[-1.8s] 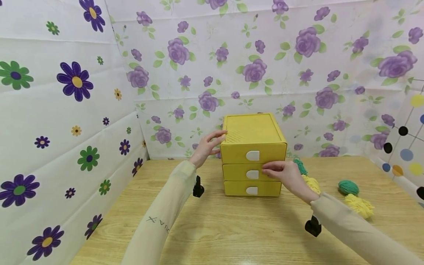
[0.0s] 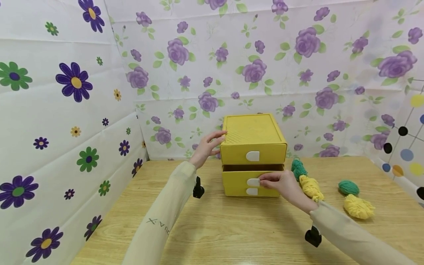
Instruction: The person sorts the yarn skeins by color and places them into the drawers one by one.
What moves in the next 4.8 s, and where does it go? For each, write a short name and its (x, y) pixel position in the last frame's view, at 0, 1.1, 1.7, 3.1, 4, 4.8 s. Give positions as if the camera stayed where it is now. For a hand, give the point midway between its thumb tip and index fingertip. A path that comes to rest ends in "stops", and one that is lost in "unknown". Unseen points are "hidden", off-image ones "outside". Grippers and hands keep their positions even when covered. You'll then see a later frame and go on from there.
yellow drawer with white tab: (253, 180) (256, 191) stops
right hand: (256, 179) (259, 192) (260, 194) (284, 175) (305, 168) (305, 175)

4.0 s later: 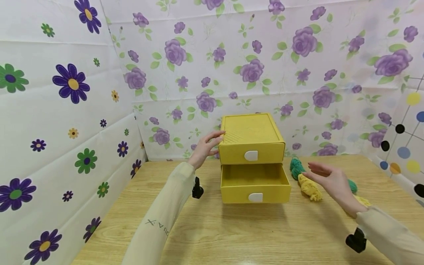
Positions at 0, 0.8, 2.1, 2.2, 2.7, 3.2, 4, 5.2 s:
long yellow yarn skein: (310, 188) (310, 188) (309, 188) (309, 188) (309, 184) (307, 178) (305, 166) (259, 169)
right hand: (303, 167) (303, 174) (303, 183) (304, 183) (305, 179) (303, 172) (305, 162) (260, 164)

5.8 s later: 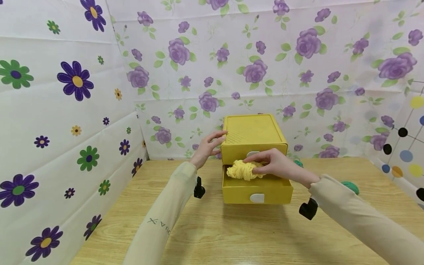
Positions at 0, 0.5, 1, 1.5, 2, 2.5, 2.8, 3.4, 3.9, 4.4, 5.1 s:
long yellow yarn skein: (244, 171) (242, 172) (245, 182) stops
right hand: (244, 166) (242, 167) (244, 165) (260, 160) (279, 160) (305, 164) (317, 171) (337, 181) (349, 192) (351, 198) (349, 202)

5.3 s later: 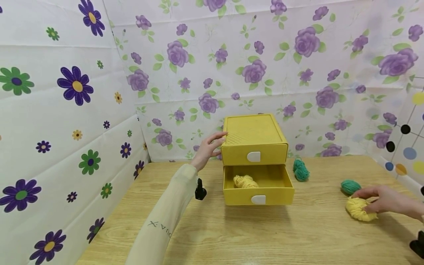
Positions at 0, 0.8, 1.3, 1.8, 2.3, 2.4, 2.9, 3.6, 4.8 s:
plump yellow yarn skein: (361, 208) (351, 196) (339, 187) (325, 177) (312, 172) (308, 172) (296, 171) (278, 173) (270, 181)
right hand: (351, 202) (342, 188) (331, 178) (319, 170) (309, 165) (305, 164) (294, 164) (276, 167) (273, 165)

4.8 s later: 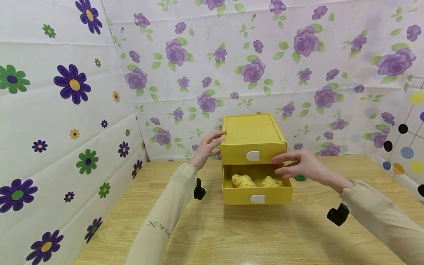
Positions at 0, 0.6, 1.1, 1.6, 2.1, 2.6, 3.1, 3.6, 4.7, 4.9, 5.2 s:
yellow drawer with white tab: (257, 194) (257, 194) (257, 194) (257, 194) (258, 194) (256, 191) (255, 186) (254, 180) (253, 173) stops
right hand: (272, 164) (268, 175) (265, 188) (263, 196) (261, 197) (259, 192) (258, 186) (256, 180) (254, 172) (256, 173) (257, 181)

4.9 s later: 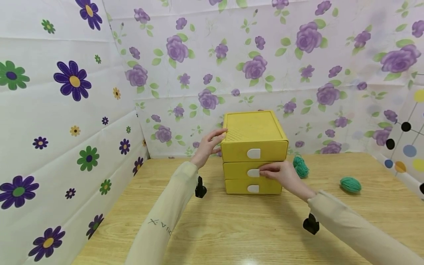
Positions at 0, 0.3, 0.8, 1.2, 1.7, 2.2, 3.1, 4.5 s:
yellow drawer with white tab: (253, 187) (253, 187) (253, 187) (254, 187) (253, 188) (255, 193) (256, 201) (258, 207)
right hand: (256, 171) (258, 178) (257, 184) (255, 186) (256, 187) (257, 192) (258, 201) (260, 207)

